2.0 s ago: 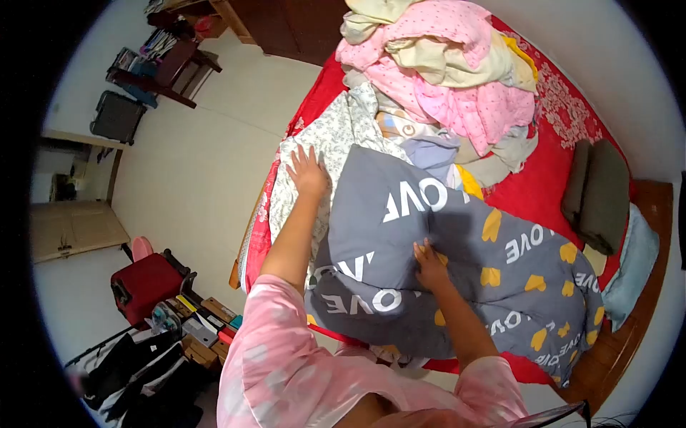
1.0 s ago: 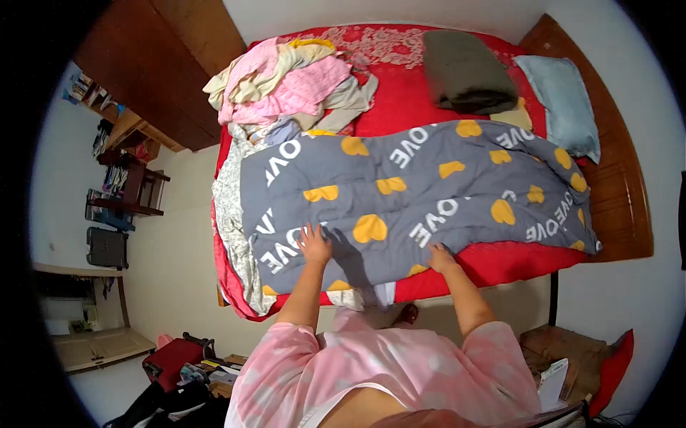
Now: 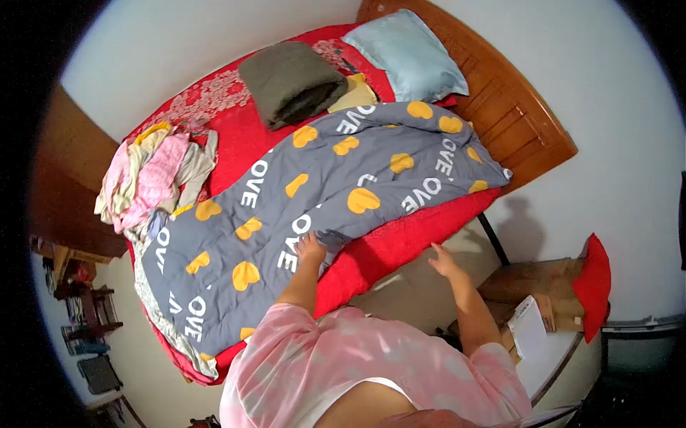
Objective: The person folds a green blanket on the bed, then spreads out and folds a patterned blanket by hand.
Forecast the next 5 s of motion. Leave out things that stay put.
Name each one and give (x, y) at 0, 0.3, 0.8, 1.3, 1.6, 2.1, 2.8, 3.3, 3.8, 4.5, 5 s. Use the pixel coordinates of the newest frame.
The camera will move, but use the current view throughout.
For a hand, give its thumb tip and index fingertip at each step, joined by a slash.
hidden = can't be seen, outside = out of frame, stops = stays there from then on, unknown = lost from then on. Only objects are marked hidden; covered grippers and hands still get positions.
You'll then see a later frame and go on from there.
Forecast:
gray blanket with yellow hearts and LOVE print: (305, 198) (305, 198) (326, 189) (321, 196) (326, 189) (322, 192) (319, 195) (329, 183) (320, 193) (337, 208) (365, 182)
left hand: (321, 246)/(312, 230) (337, 221)/(329, 207) (368, 208)/(353, 198) (355, 206)/(345, 194) (352, 219)/(344, 207) (344, 214)/(336, 206) (390, 210)/(378, 195) (409, 199)/(396, 183) (393, 190)/(389, 186) (427, 227)/(421, 223) (432, 207)/(419, 193)
right hand: (430, 258)/(433, 241) (444, 246)/(446, 230) (469, 202)/(472, 188) (463, 198)/(464, 191) (473, 182)/(476, 179) (472, 165)/(474, 164) (447, 166)/(443, 150) (468, 163)/(459, 148) (453, 157)/(449, 154) (483, 175)/(475, 171) (472, 132)/(469, 130)

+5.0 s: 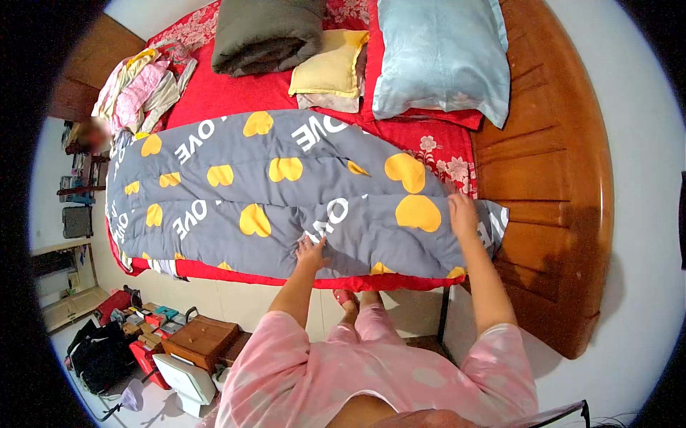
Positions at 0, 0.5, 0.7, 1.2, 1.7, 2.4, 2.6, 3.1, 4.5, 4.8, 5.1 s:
gray blanket with yellow hearts and LOVE print: (257, 193) (263, 190) (260, 191) (260, 192) (264, 183) (280, 180) stops
left hand: (327, 263)/(324, 236) (329, 254)/(324, 233) (329, 254)/(324, 234) (331, 250)/(323, 234) (330, 250)/(324, 234) (368, 215)/(369, 195) (363, 235)/(366, 217) (439, 231)/(428, 212) (353, 228)/(353, 202) (343, 230)/(345, 204) (346, 229)/(348, 203)
right hand: (450, 206)/(451, 199) (459, 161)/(460, 160) (485, 110)/(485, 111) (455, 204)/(448, 197) (492, 113)/(489, 107) (495, 202)/(498, 197) (475, 230)/(488, 232) (424, 256)/(434, 253) (466, 217)/(468, 211) (466, 142)/(465, 130) (473, 120)/(474, 115)

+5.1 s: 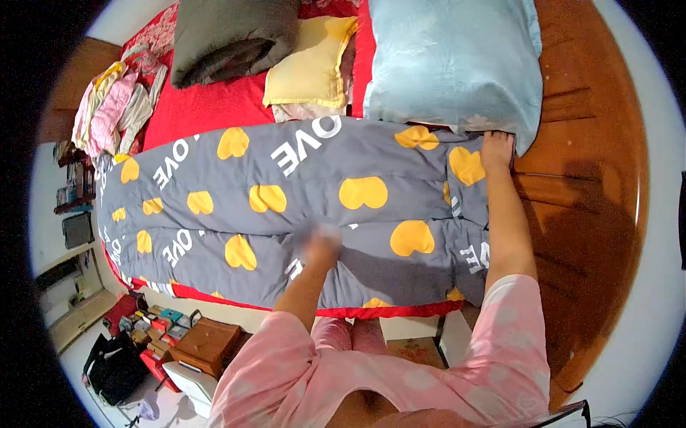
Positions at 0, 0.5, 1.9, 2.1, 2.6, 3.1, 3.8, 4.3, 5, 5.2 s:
gray blanket with yellow hearts and LOVE print: (263, 214) (249, 221) (267, 244) (269, 255) (265, 254) (264, 255) (249, 215) stops
left hand: (337, 259)/(338, 231) (327, 244)/(328, 228) (304, 299)/(300, 294) (351, 304)/(348, 288) (429, 261)/(426, 253) (452, 321)/(458, 293) (332, 306)/(337, 280) (261, 313)/(245, 295) (183, 329)/(172, 318) (181, 330)/(171, 319)
right hand: (488, 142)/(490, 134) (474, 262)/(477, 256) (470, 302)/(468, 296) (476, 316)/(476, 310) (472, 314)/(481, 305) (507, 240)/(505, 227) (451, 269)/(458, 249) (370, 306)/(370, 283) (236, 332)/(225, 312) (219, 312)/(205, 291)

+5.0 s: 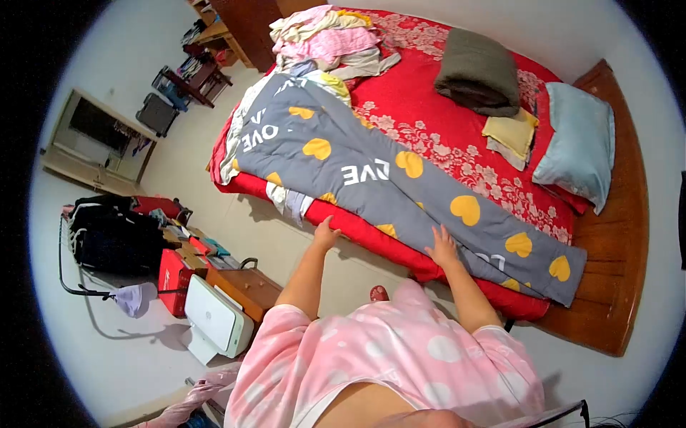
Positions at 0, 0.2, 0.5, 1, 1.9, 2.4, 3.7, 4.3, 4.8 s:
gray blanket with yellow hearts and LOVE print: (402, 187) (402, 187) (402, 187) (386, 198) (381, 194) (393, 207) (363, 189) (355, 183) (339, 172)
left hand: (341, 231)/(331, 215) (339, 231)/(331, 215) (325, 214)/(319, 200) (338, 172)/(327, 166) (320, 122)/(327, 119) (299, 192)/(301, 181) (281, 125)/(281, 108) (228, 158)/(229, 162) (241, 121)/(249, 122)
right hand: (427, 251)/(435, 227) (416, 229)/(422, 204) (398, 194)/(404, 172) (418, 173)/(416, 166) (421, 196)/(418, 185) (390, 231)/(394, 212) (315, 193)/(322, 185) (285, 162)/(287, 159) (252, 128)/(265, 124)

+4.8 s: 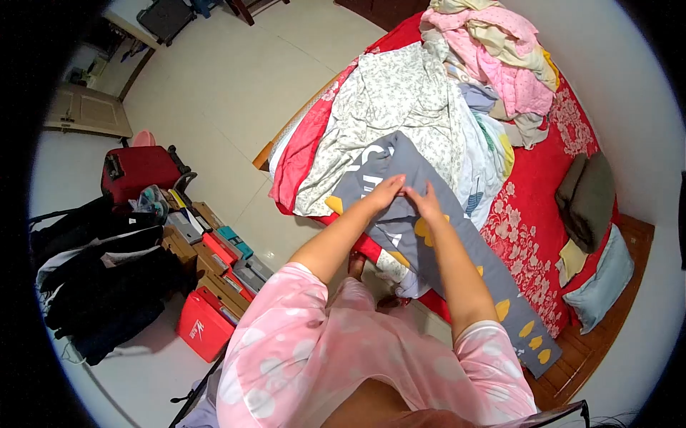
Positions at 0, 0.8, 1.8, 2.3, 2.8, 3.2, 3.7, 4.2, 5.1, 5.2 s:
gray blanket with yellow hearts and LOVE print: (456, 251) (458, 256) (455, 260) (457, 261) (475, 278) (487, 285) (493, 301) (488, 298) stops
left hand: (403, 178)/(407, 177) (382, 140)/(380, 140) (346, 192)/(333, 178) (365, 204)/(360, 187) (444, 276)/(445, 253) (494, 309)/(507, 295) (486, 316)/(495, 302) (479, 314)/(496, 299) (514, 332)/(520, 327) (515, 342)/(522, 338)
right hand: (409, 190)/(423, 184) (377, 233)/(373, 210) (422, 239)/(421, 225) (403, 226)/(411, 207) (431, 238)/(463, 216) (509, 299)/(512, 291) (529, 327)/(530, 324) (500, 322)/(511, 316) (500, 360)/(500, 360) (502, 361)/(502, 360)

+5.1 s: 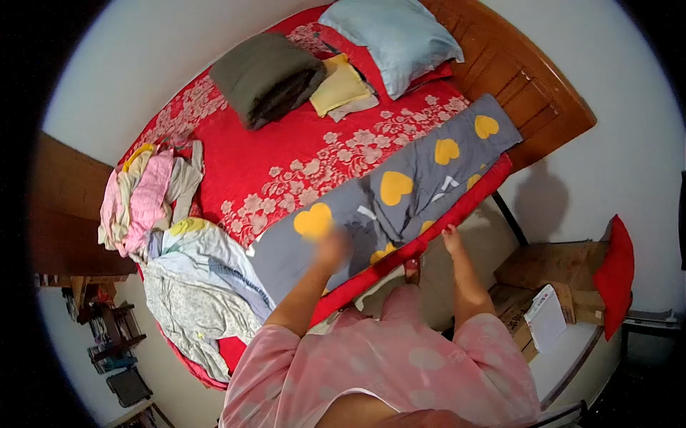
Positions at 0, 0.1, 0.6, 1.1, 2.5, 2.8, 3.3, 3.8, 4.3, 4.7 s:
gray blanket with yellow hearts and LOVE print: (375, 209) (375, 209) (375, 209) (391, 209) (396, 193) (385, 199) (382, 198) (354, 220) (367, 220) (367, 220)
left hand: (347, 244)/(345, 232) (375, 237)/(373, 222) (405, 214)/(405, 190) (419, 230)/(414, 213) (470, 122)/(451, 124) (447, 149)/(438, 146) (439, 155)/(426, 151) (381, 200)/(388, 191) (364, 227)/(358, 220) (371, 217)/(353, 215)
right hand: (441, 229)/(446, 224) (452, 217)/(456, 212) (478, 162)/(487, 160) (493, 151)/(498, 143) (480, 156)/(479, 147) (473, 149)/(477, 136) (488, 140)/(490, 113) (402, 224)/(389, 212) (432, 195)/(432, 177) (422, 233)/(420, 199)

